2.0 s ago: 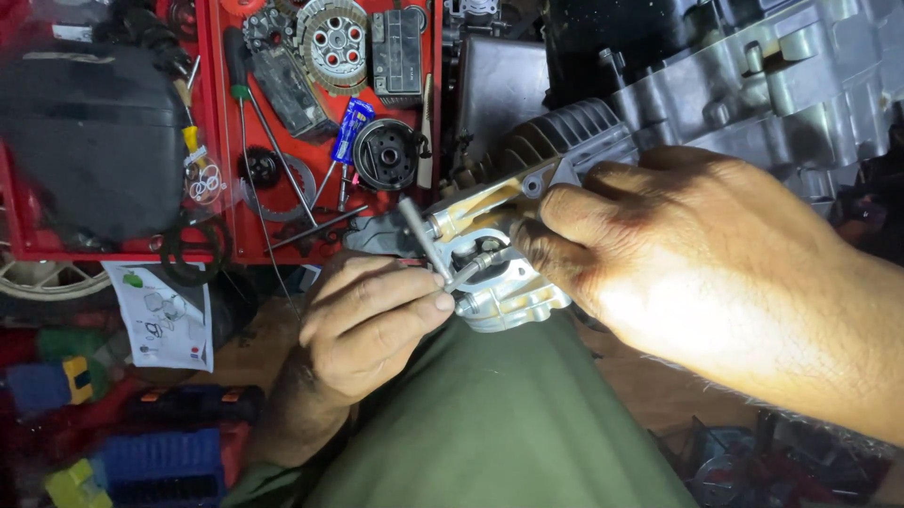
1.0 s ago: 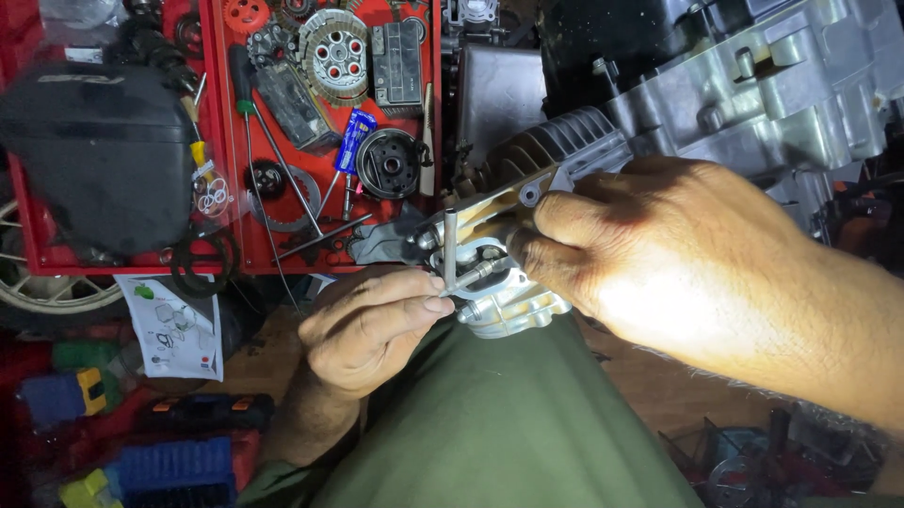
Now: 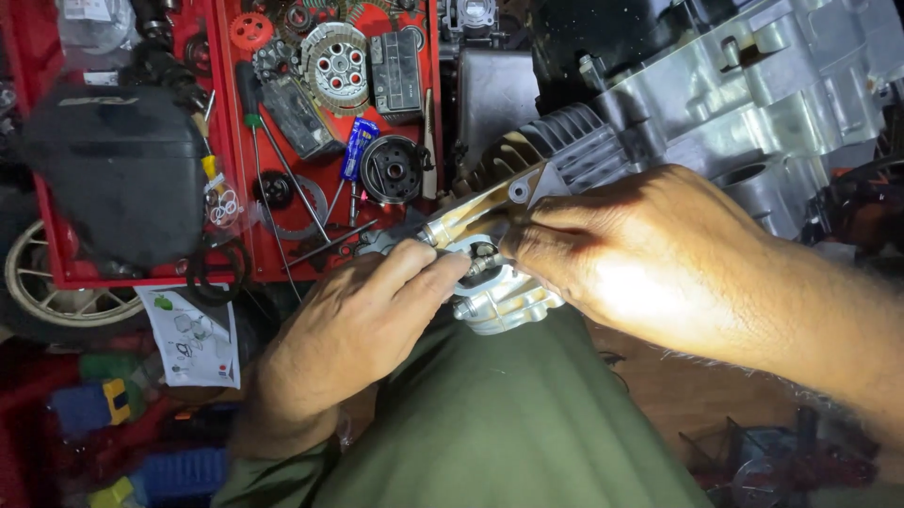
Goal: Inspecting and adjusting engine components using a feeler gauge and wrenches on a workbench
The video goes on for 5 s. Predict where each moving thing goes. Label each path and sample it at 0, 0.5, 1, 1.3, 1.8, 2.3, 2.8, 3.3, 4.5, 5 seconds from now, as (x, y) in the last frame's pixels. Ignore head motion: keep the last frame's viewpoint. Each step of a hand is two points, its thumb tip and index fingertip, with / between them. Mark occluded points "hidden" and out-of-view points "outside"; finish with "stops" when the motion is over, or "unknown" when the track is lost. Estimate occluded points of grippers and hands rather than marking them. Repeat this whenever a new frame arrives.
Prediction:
small L-shaped tappet adjusting tool: hidden hidden (435, 295) (440, 295) (439, 298) (438, 293) (450, 278) (458, 281) (443, 286) (433, 291)
folding steel feeler gauge: (511, 223) (517, 224) (525, 232) (529, 225) (533, 236) hidden hidden hidden hidden hidden
left hand: (441, 286)/(462, 260) (447, 304)/(440, 267) (447, 307)/(424, 281) (452, 305)/(429, 283) (452, 309)/(431, 282) (444, 301)/(424, 277) (454, 297)/(422, 280) (460, 302)/(428, 286) (441, 302)/(408, 288) (434, 308)/(402, 293)
right hand: (517, 242)/(520, 230) (537, 252)/(519, 227) (560, 257)/(529, 231) (530, 258)/(600, 251) (528, 269)/(598, 269) (530, 257)/(587, 275) (522, 255)/(574, 267) (523, 256)/(569, 270) (542, 253)/(572, 242) (511, 318)/(481, 256)

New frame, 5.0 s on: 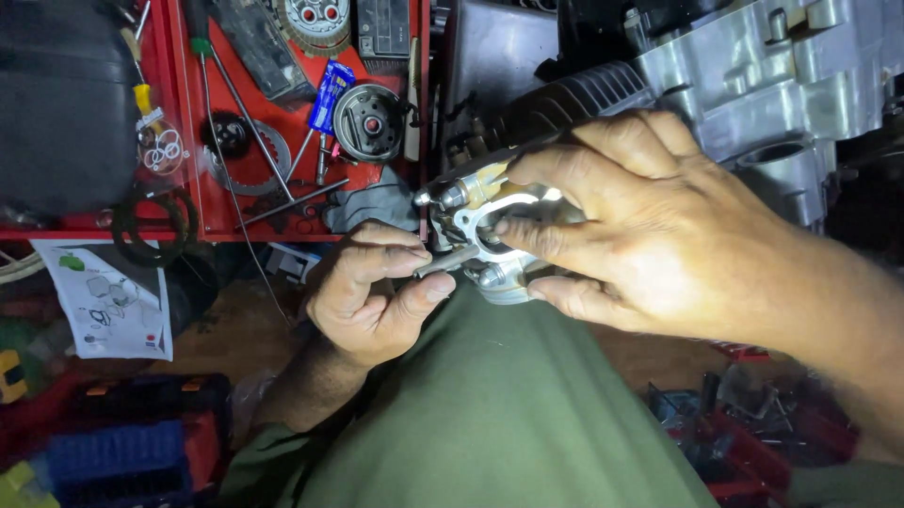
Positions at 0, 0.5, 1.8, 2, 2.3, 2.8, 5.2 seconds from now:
small L-shaped tappet adjusting tool: (446, 261) (447, 279) (392, 263) (401, 304) (428, 349) (415, 299) (468, 264)
silver offset ring wrench: hidden hidden hidden (532, 247) (518, 256) (559, 303) hidden
left hand: (445, 280)/(412, 262) (443, 297)/(414, 275) (399, 272)/(364, 269) (422, 301)/(417, 312) (432, 350)/(418, 344) (416, 308)/(406, 292) (461, 269)/(470, 246)
right hand: (531, 293)/(510, 225) (528, 256)/(508, 223) (639, 268)/(633, 258) (553, 270)/(561, 265) (549, 279)/(551, 276) (571, 357)/(570, 352) unknown

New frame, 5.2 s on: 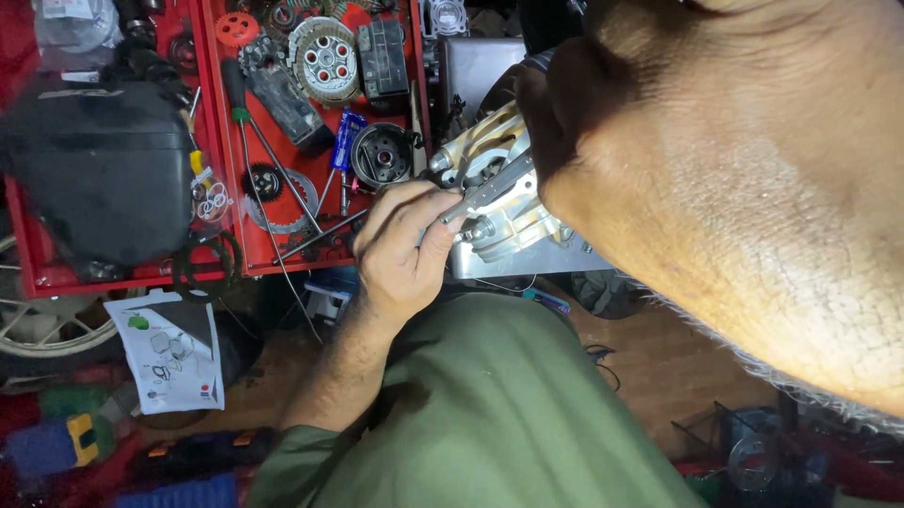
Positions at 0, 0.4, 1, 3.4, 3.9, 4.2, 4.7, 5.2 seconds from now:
small L-shaped tappet adjusting tool: (458, 210) (460, 210) (460, 210) (463, 210) (461, 208) (461, 210) (460, 221) (445, 226)
silver offset ring wrench: hidden (505, 177) (475, 164) hidden hidden hidden (478, 184) (480, 182)
left hand: (452, 214)/(457, 195) (446, 208)/(458, 190) (443, 215)/(453, 194) (475, 213)/(461, 192) (476, 209)/(459, 192) (481, 209)/(459, 191) (502, 233)/(462, 185) (495, 233)/(467, 209)

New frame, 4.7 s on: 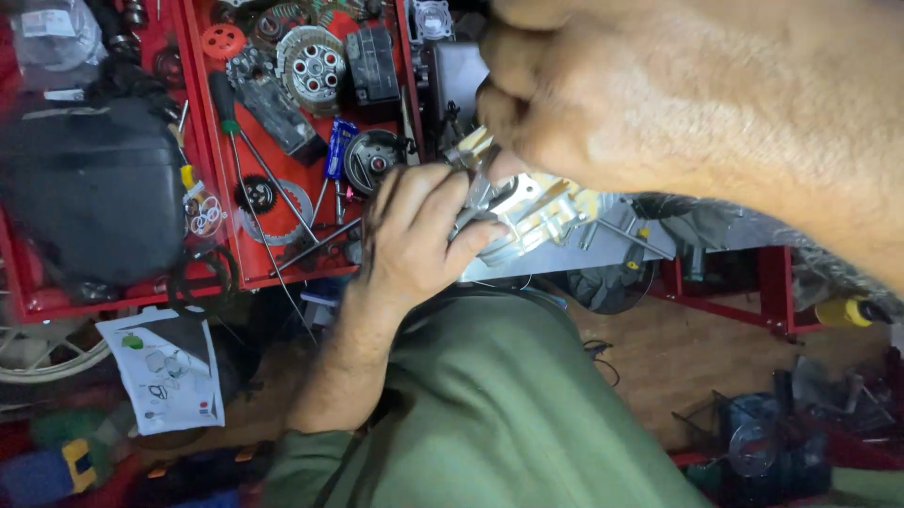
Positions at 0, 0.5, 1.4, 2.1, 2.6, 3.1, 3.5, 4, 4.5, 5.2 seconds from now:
small L-shaped tappet adjusting tool: (463, 219) (448, 224) (424, 233) (425, 225) (426, 230) (427, 232) (431, 229) (435, 225) (430, 233) (422, 247)
silver offset ring wrench: (482, 181) (483, 182) (310, 119) (327, 114) (325, 117) (332, 114) (491, 84) (552, 63) (554, 89) (534, 118)
folding steel feeler gauge: hidden hidden (541, 121) (516, 171) (518, 161) (515, 165) hidden hidden hidden hidden
left hand: (505, 228)/(464, 182) (499, 229)/(469, 206) (433, 239)/(428, 219) (433, 230)/(429, 208) (433, 233)/(427, 210) (440, 237)/(433, 213) (481, 219)/(460, 185) (462, 216)/(440, 203) (458, 226)/(455, 216) (454, 245)/(419, 226)
right hand: (479, 160)/(540, 98) (534, 158)/(524, 129) (541, 162)/(563, 167) (533, 180)/(572, 184) (544, 169)/(569, 172) (547, 163)/(571, 174) (541, 178)/(506, 76) (533, 53)/(544, 31) (531, 114)/(547, 67) (514, 139)/(527, 97)

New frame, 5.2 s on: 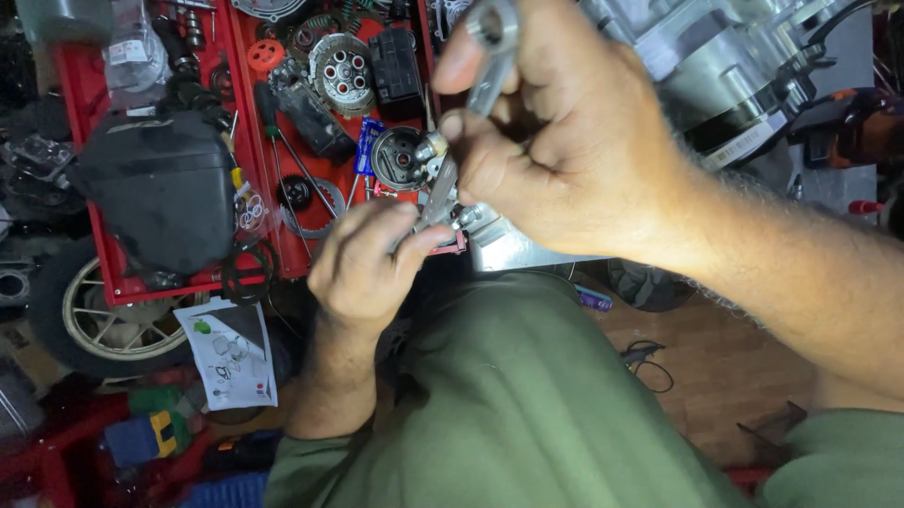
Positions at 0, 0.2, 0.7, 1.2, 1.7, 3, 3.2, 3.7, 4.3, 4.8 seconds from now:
small L-shaped tappet adjusting tool: (410, 233) (402, 223) (438, 192) (440, 191) (442, 194) hidden hidden hidden hidden hidden
silver offset ring wrench: (477, 102) (498, 117) (533, 109) (542, 115) (540, 124) (506, 151) (482, 141) (468, 119) (392, 46) (438, 95)
left hand: (443, 231)/(404, 213) (437, 202)/(421, 184) (442, 199)/(438, 175) (443, 198)/(442, 174) (430, 173)/(446, 168) (457, 220)/(436, 182) (456, 216)/(428, 178) (455, 212)/(427, 170) (458, 219)/(443, 182) (464, 222)/(446, 184)
right hand: (465, 123)/(462, 81) (516, 68)/(534, 35) (535, 85)/(561, 47) (534, 104)/(561, 60) (521, 125)/(549, 51) (541, 164)/(614, 138) (503, 73)/(585, 157) (474, 45)/(572, 117) outside (510, 22)/(580, 72)

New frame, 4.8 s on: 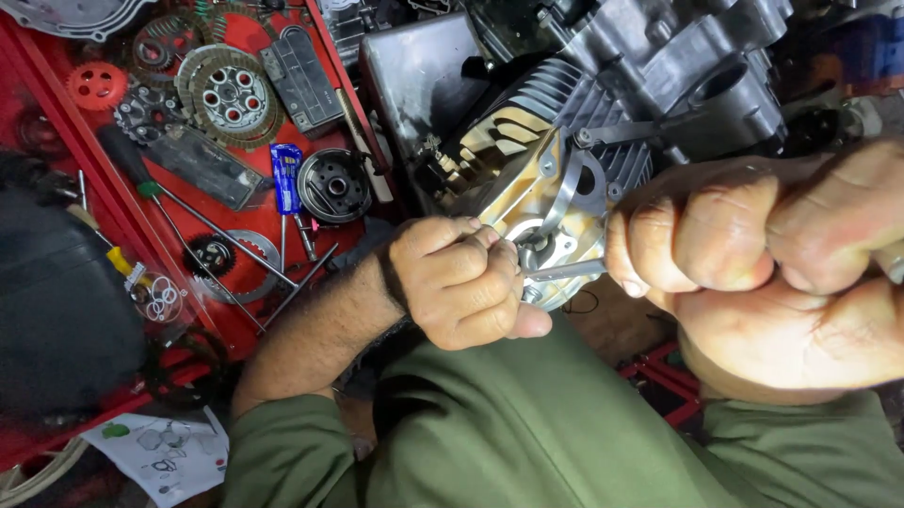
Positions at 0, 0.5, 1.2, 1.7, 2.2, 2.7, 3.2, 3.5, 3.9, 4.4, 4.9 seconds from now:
small L-shaped tappet adjusting tool: hidden hidden hidden (495, 285) (502, 291) (510, 298) (509, 288) (505, 287) (502, 291) (500, 286) (437, 304)
silver offset ring wrench: (593, 268) (593, 268) (609, 280) (633, 311) (593, 278) (570, 257) (586, 242) (563, 222) (576, 261) (620, 327) (586, 210)
left hand: (549, 327)/(508, 283) (548, 330)/(507, 285) (553, 313)/(516, 279) (501, 290)/(486, 288) (508, 315)/(524, 294) (494, 283)/(504, 282) (521, 284)/(499, 276) (525, 284)/(495, 273) (519, 292)/(490, 274) (516, 287)/(488, 267) (524, 308)/(504, 275)
right hand: (803, 266)/(806, 259) (813, 306)/(829, 267) outside/(810, 236) outside/(775, 184) (793, 124)/(724, 157) (760, 100)/(704, 141) (826, 156)/(733, 138) (655, 167)/(674, 149) (717, 213)/(604, 204) outside/(761, 244) (645, 272)/(576, 153)

